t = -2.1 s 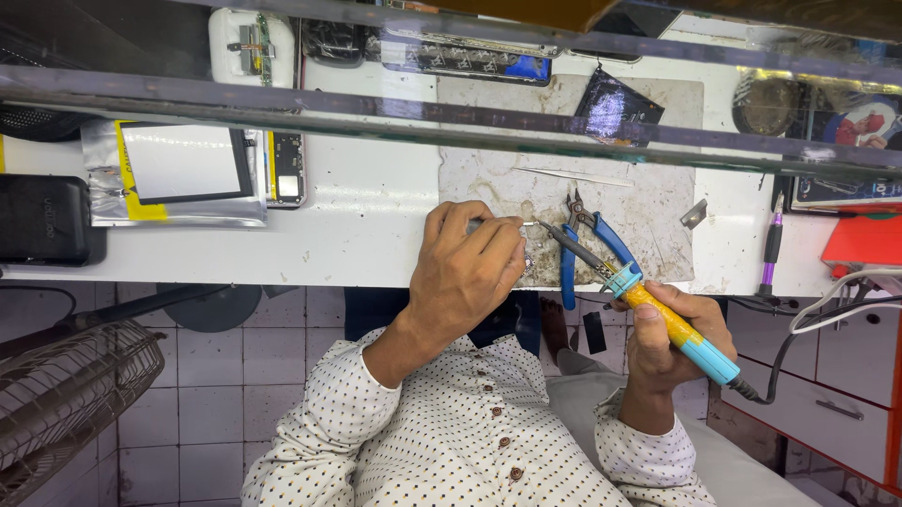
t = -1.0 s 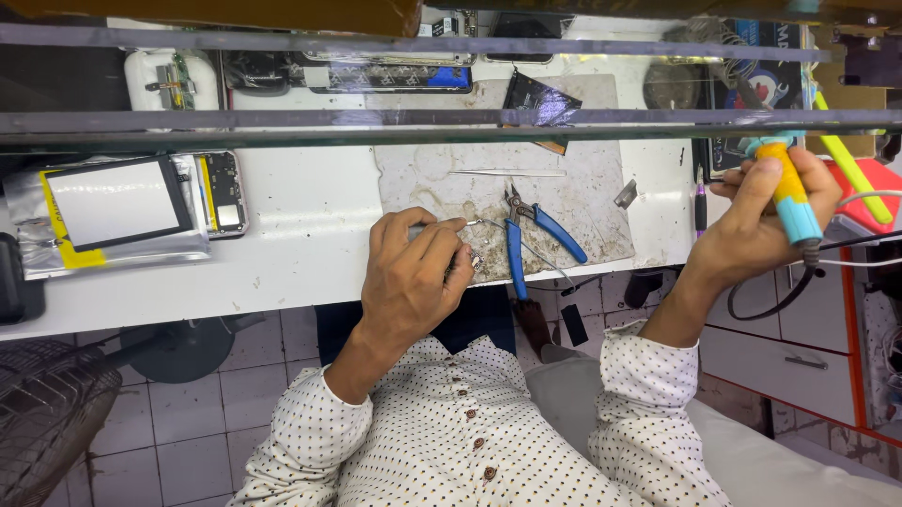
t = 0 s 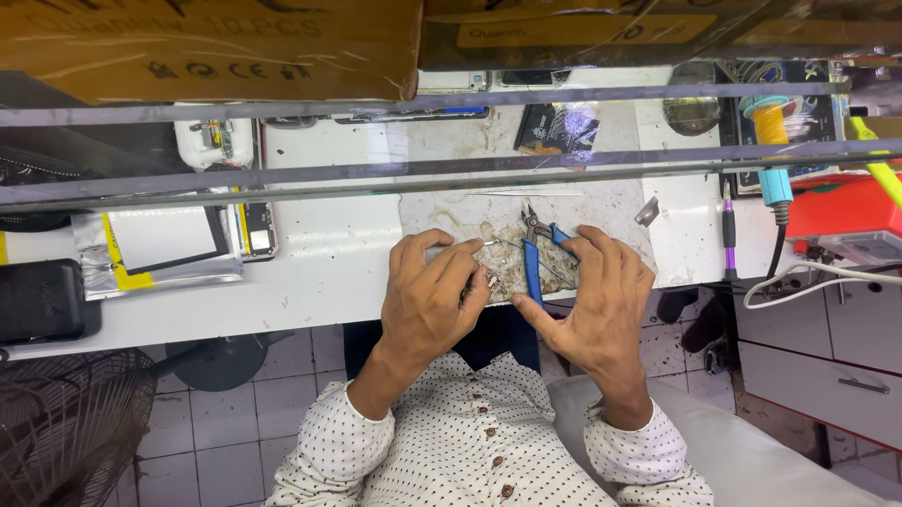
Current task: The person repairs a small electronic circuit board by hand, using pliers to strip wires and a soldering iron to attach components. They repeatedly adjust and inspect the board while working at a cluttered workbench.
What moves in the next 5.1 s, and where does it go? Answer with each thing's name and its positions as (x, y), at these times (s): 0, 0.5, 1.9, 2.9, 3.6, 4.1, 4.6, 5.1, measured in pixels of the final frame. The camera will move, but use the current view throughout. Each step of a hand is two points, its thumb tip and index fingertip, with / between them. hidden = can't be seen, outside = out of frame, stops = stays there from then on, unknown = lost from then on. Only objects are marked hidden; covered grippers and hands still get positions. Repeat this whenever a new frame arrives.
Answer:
blue-handled cutting pliers: (543, 242) (543, 242) (544, 237) (594, 230) (662, 222) stops
grey test lead with metal clip: (489, 242) (489, 242) (492, 240) (493, 244) (524, 286) (548, 318) (547, 334) (539, 338)
left hand: (483, 271)/(475, 264) (485, 271)/(475, 264) (487, 270)/(478, 266) (485, 269)/(476, 267) (484, 273)/(475, 267) (529, 329)/(505, 287) (544, 331)/(533, 316) (534, 330)/(534, 322)
right hand: (516, 296)/(570, 240) (518, 296)/(566, 240) (517, 301)/(566, 240) (568, 273)/(632, 237) (534, 261)/(540, 253) (570, 317)/(586, 313) (557, 341)/(568, 330) (547, 346)/(560, 334)

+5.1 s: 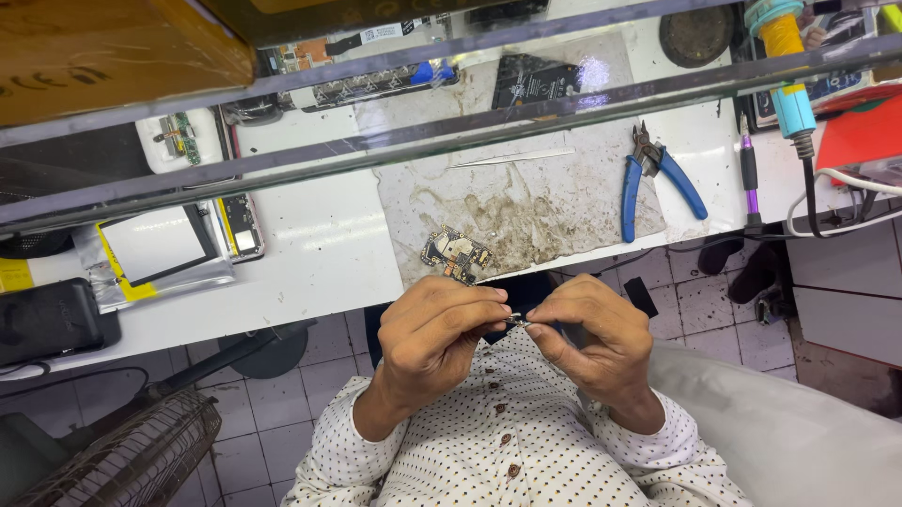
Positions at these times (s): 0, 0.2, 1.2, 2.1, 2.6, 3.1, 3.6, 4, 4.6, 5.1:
grey test lead with metal clip: (516, 318) (517, 320) (522, 330) (515, 326) (512, 324) (490, 339) (491, 338) (514, 315) (503, 319) (503, 322)
left hand: (508, 312)/(502, 305) (508, 314)/(503, 307) (504, 324)/(507, 318) (520, 329)/(504, 312) (513, 327)/(500, 309) (489, 338)/(479, 325) (482, 338)/(470, 323) (422, 306)/(420, 298) (452, 383)/(449, 350) (405, 326)/(385, 344)
right hand: (530, 324)/(541, 311) (530, 324)/(539, 310) (531, 329)/(541, 316) (527, 325)/(534, 312) (518, 328)/(531, 308) (489, 350)/(496, 330) (489, 348)/(494, 326) (508, 325)/(516, 306) (504, 332)/(506, 313) (503, 332)/(505, 314)

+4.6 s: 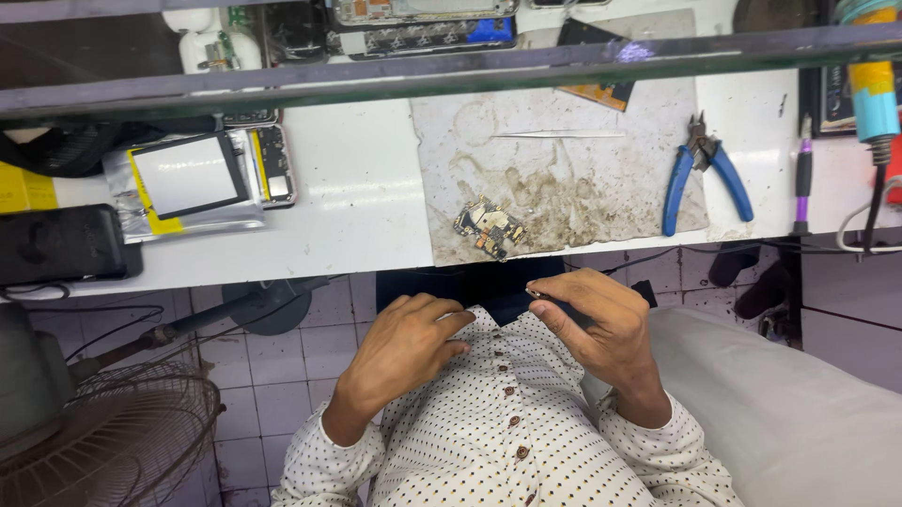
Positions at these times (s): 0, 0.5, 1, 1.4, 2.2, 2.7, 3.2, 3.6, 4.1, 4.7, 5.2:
small circuit board: (489, 227) (489, 227) (489, 227) (495, 228) (502, 249) (491, 273) (485, 266) (472, 275) (478, 286) (477, 292) hidden
grey test lead with metal clip: (534, 293) (533, 296) (537, 279) (547, 271) (537, 275) (548, 265) (524, 288) (526, 288) (522, 276) (515, 270) hidden
left hand: (466, 352)/(467, 318) (424, 289)/(400, 305) (468, 320)/(456, 308) (503, 262)/(479, 191) (477, 259)/(474, 221) (470, 275)/(472, 265) (461, 267)/(472, 273) (451, 279)/(458, 263) (469, 286)/(472, 266) (475, 288)/(482, 266) (518, 283)/(529, 258)
right hand: (533, 305)/(538, 287) (531, 306)/(535, 288) (538, 287)/(541, 274) (548, 281)/(550, 264) (537, 283)/(528, 264) (551, 274)/(550, 254) (533, 297)/(530, 273) (535, 302)/(531, 290) (527, 282)/(526, 266) (525, 275)/(521, 260) (532, 294)/(530, 276)

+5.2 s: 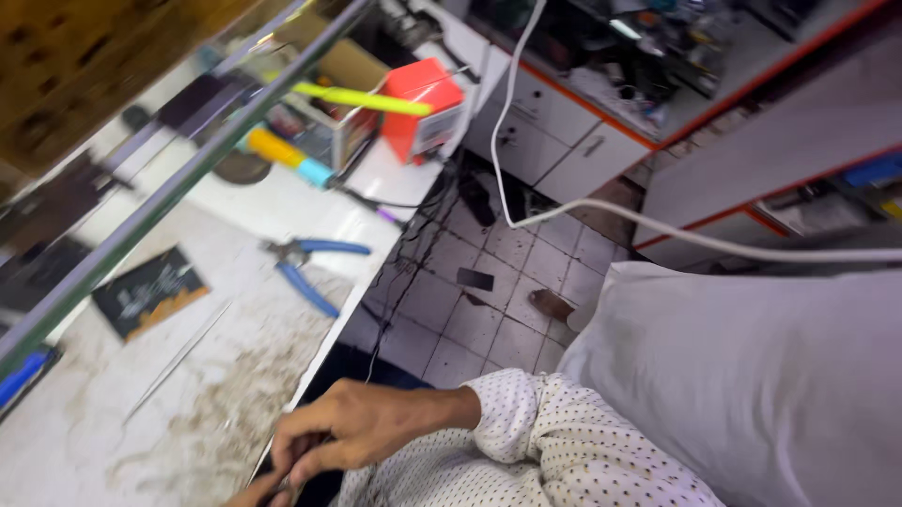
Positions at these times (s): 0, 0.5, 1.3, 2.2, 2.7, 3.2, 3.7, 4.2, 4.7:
small circuit board: hidden hidden (270, 503) outside outside (266, 505) outside outside (167, 498)
grey test lead with metal clip: hidden hidden (326, 459) (326, 460) (325, 464) (311, 463) (266, 486) (283, 502) (229, 486)
right hand: (299, 478)/(288, 466) (307, 477)/(288, 465) (331, 463)/(324, 453) (332, 462)/(329, 454) (331, 465)/(329, 458) (324, 462)/(316, 451) (329, 459)/(326, 422) (367, 335)/(351, 351) (381, 335)/(370, 306)

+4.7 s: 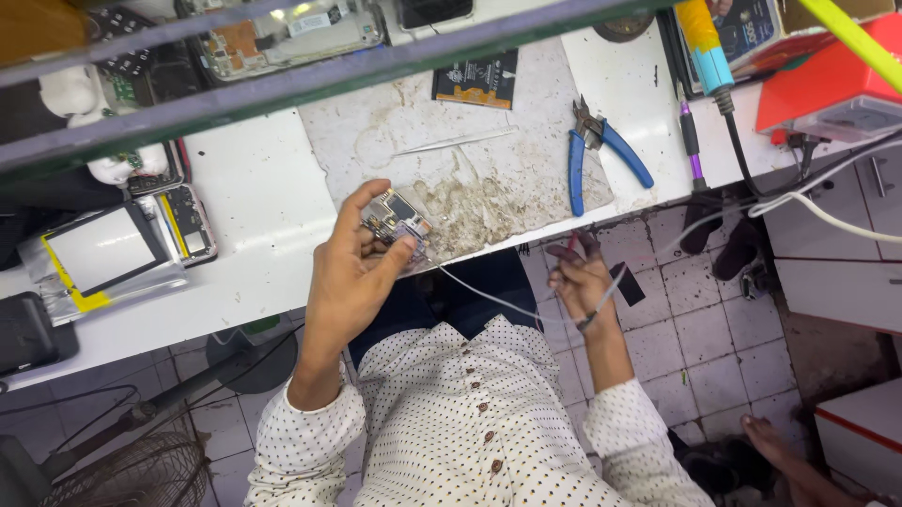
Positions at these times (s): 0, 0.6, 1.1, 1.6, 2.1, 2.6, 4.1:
small circuit board: (396, 225) (398, 206) (398, 206) (398, 206) (398, 206) (398, 206) (425, 238)
metal tweezers: (457, 141) (473, 141) (459, 194) (468, 196) (467, 197) (478, 198) (531, 168)
grey test lead with metal clip: (428, 258) (424, 249) hidden hidden hidden hidden (445, 282)
red alligator clip lead: (575, 248) (581, 267) (484, 221) (488, 215) (485, 212) (487, 210) hidden
left hand: (410, 237)/(387, 184) (427, 157)/(430, 141) (454, 226)/(442, 212) (453, 221)/(441, 211) (457, 223)/(445, 213) (453, 217)/(447, 209) (454, 278)/(402, 213)
right hand: (560, 260)/(571, 230) (597, 275)/(565, 249) (483, 228)/(485, 211) (486, 222)/(488, 203) (482, 217)/(489, 197) (483, 210)/(493, 201) (512, 181)/(505, 171)

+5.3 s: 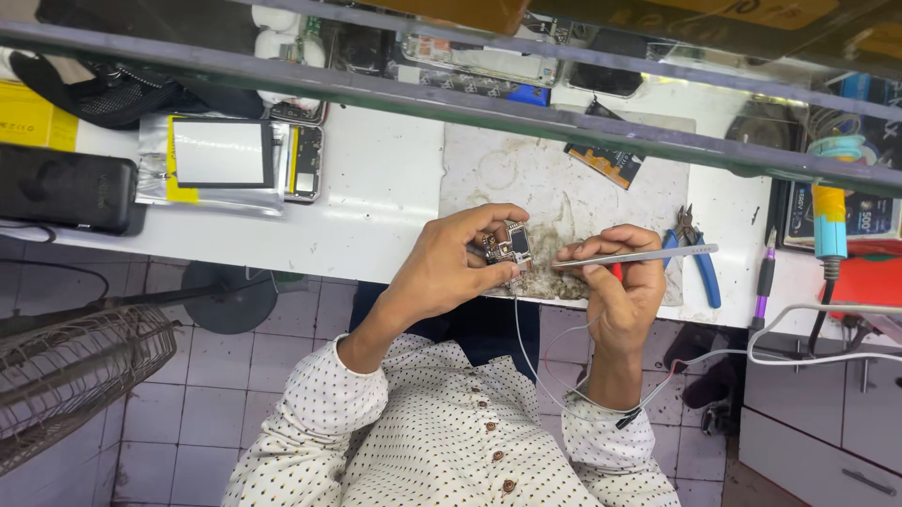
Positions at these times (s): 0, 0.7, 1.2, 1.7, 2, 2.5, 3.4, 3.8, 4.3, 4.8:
small circuit board: (503, 245) (508, 251) (504, 241) (547, 256) (562, 215) (494, 240) (535, 257) (535, 249) stops
metal tweezers: (634, 256) (638, 266) (646, 252) (578, 306) (536, 338) (639, 290) (645, 312) (649, 315) (639, 321) (637, 324)
grey test lead with metal clip: (513, 282) (520, 280) (540, 245) (577, 261) (592, 202) (577, 212) (549, 229) stops
red alligator clip lead: (616, 270) (620, 280) (621, 263) (579, 323) (541, 357) (631, 305) (616, 310) (611, 308) (603, 309) (601, 310)
left hand: (516, 271)/(526, 214) (480, 256)/(521, 231) (496, 240)/(506, 225) (531, 246)/(534, 243) (552, 222)/(554, 207) (481, 252)/(484, 230) (541, 264)/(542, 216) (542, 259)/(545, 210) stops
right hand: (590, 262)/(611, 230) (604, 284)/(603, 269) (601, 257)/(615, 240) (562, 331)/(562, 300) (524, 368)/(524, 343) (596, 301)/(616, 290) (585, 282)/(616, 277) (585, 279)/(619, 277) (578, 277)/(610, 280) (577, 277)/(609, 279)

